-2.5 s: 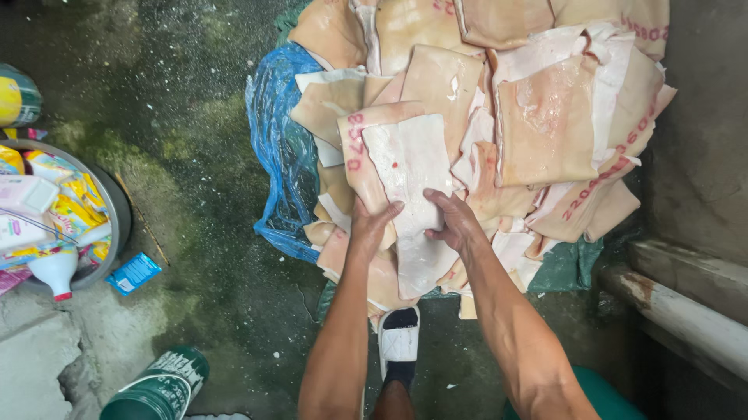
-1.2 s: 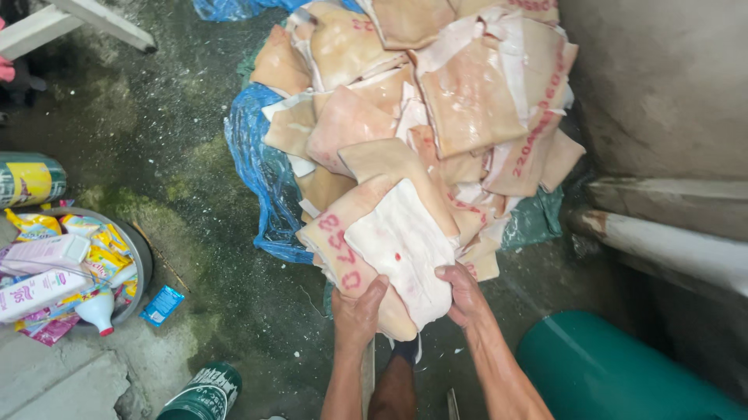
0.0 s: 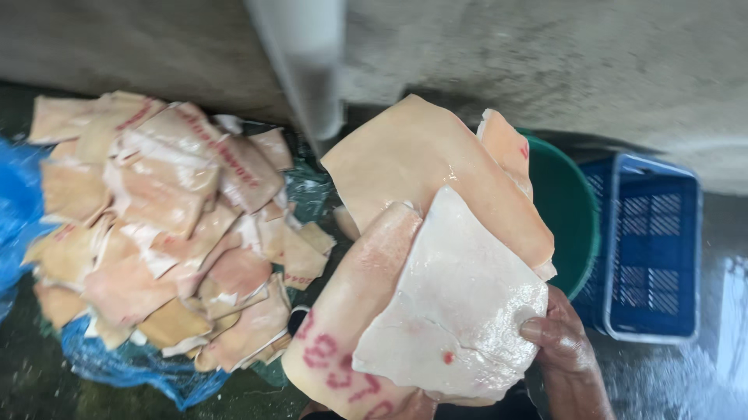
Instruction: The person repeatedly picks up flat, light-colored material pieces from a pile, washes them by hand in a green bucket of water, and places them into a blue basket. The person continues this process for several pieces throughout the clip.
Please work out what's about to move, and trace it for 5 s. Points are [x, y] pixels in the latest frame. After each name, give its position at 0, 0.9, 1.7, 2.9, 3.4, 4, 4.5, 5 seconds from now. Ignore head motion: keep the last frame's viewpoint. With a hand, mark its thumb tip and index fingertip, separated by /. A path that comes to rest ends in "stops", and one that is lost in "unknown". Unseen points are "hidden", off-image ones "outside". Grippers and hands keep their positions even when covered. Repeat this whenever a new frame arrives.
stack of pork skins with white top piece: [427, 268] [506, 246] [485, 239] hidden hidden hidden hidden hidden
stack of tan pork skins with white edges: [161, 192] [161, 192] [161, 192] [161, 192] [163, 210] [166, 220] [187, 249] [190, 261]
left hand: [413, 364]/[388, 335] [504, 268]/[487, 251] [495, 266]/[451, 244] [194, 307]/[165, 322] [173, 275]/[157, 297] [165, 262]/[153, 263] [161, 306]/[134, 305] [179, 309]/[160, 296]
right hand: [538, 328]/[504, 286] [552, 264]/[536, 253] [506, 248]/[515, 228] [199, 274]/[201, 249] [180, 208]/[197, 174] [179, 224]/[185, 225] [226, 225]/[232, 225] [212, 257]/[209, 256]

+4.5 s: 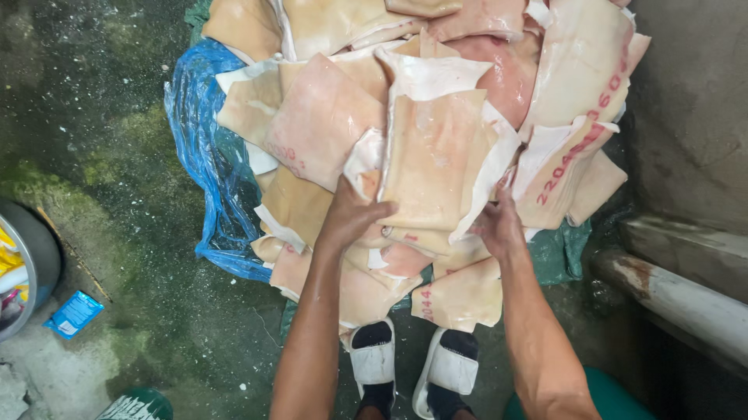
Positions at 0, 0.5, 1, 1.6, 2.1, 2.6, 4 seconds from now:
stack of tan pork skins with white edges: [435, 157] [434, 177] [452, 208] outside outside outside outside
left hand: [395, 204]/[365, 159] [406, 231]/[397, 187] [417, 283]/[410, 226] outside unknown
right hand: [502, 189]/[487, 187] [467, 209]/[452, 196] [499, 252]/[474, 225] outside outside outside outside

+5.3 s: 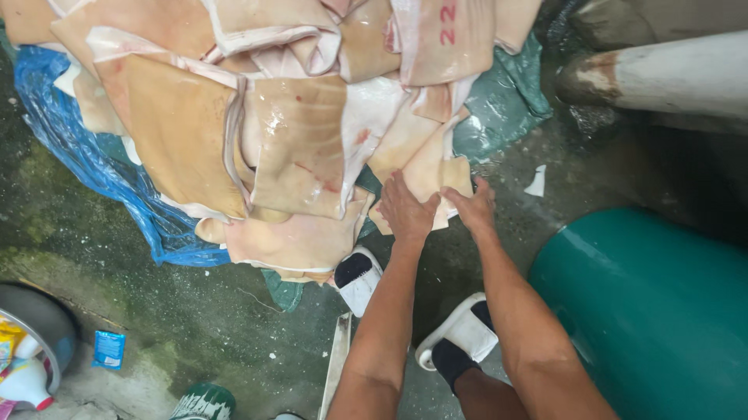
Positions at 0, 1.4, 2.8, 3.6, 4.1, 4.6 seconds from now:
stack of pork skins stamped 2044: [423, 163] [215, 149] outside hidden outside outside
left hand: [439, 198]/[397, 171] [189, 155]/[144, 116] outside/[361, 300] unknown
right hand: [445, 192]/[479, 179] [351, 161]/[353, 151] outside/[518, 322] unknown

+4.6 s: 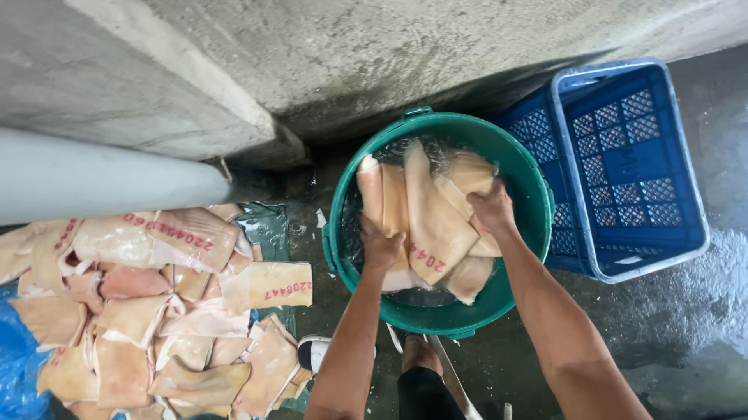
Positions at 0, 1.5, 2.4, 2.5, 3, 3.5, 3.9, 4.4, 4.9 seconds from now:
stack of pork skins stamped 2044: [427, 219] hidden hidden hidden hidden hidden [273, 345] hidden hidden
stack of pinkish pork skins with small red mark: [269, 367] [269, 367] [271, 337] [267, 344] [262, 366] [189, 365] [241, 284] [397, 216] [445, 225]
left hand: [405, 233]/[368, 212] [216, 391]/[219, 406] [229, 410]/[240, 409] [225, 417]/[230, 415] outside outside outside [328, 322]/[304, 286] [442, 257]/[420, 235]
right hand: [469, 193]/[492, 176] [206, 374]/[202, 350] [220, 360]/[221, 347] [224, 365]/[221, 355] [224, 391]/[215, 387] outside/[110, 408] [216, 349]/[199, 314] [468, 273]/[440, 227] [528, 248]/[517, 220]

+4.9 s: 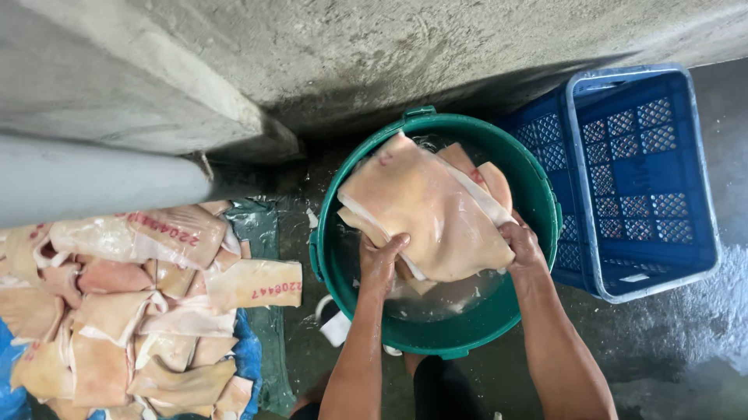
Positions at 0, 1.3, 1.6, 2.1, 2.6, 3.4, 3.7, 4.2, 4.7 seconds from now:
pinkish pork skin with red stamp: hidden hidden hidden [442, 215] [416, 209] [418, 231] [410, 232] [435, 219] [400, 222]
left hand: [406, 234]/[386, 213] [415, 218]/[367, 195] [413, 223]/[390, 203] [428, 216]/[393, 185] [391, 199]/[382, 194] [378, 228]/[365, 199] [371, 214]/[360, 193] [391, 225]/[391, 203] [366, 212]/[352, 197]
right hand: [498, 229]/[491, 201] [471, 203]/[484, 186] [427, 202]/[434, 184] [477, 222]/[455, 192] [411, 196]/[432, 165] [414, 191]/[417, 181] [384, 270]/[387, 224] [466, 179]/[457, 172] [384, 236]/[379, 207]

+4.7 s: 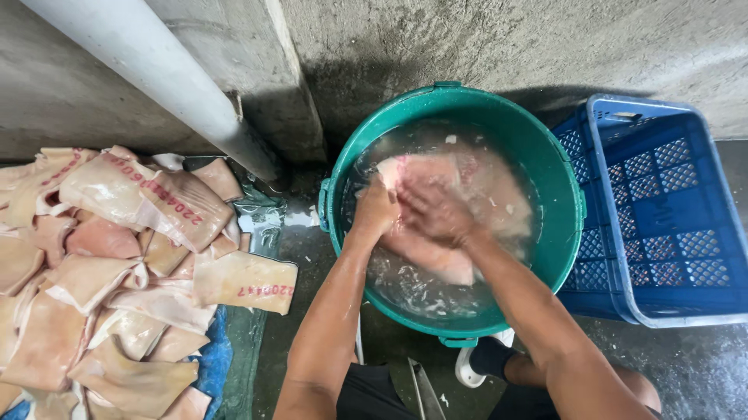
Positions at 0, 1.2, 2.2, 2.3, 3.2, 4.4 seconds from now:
pinkish pork skin with red stamp: [427, 210] [432, 213] [452, 154] [427, 157] [415, 184] [432, 202]
left hand: [393, 193]/[380, 179] [402, 223]/[384, 180] [422, 197]/[422, 189] [415, 195]/[412, 183] [402, 191]/[410, 200] [405, 223]/[385, 192]
right hand: [408, 221]/[407, 192] [430, 195]/[452, 173] [454, 154]/[458, 127] [449, 170]/[465, 141] [422, 190]/[428, 191] [434, 201]/[444, 179]

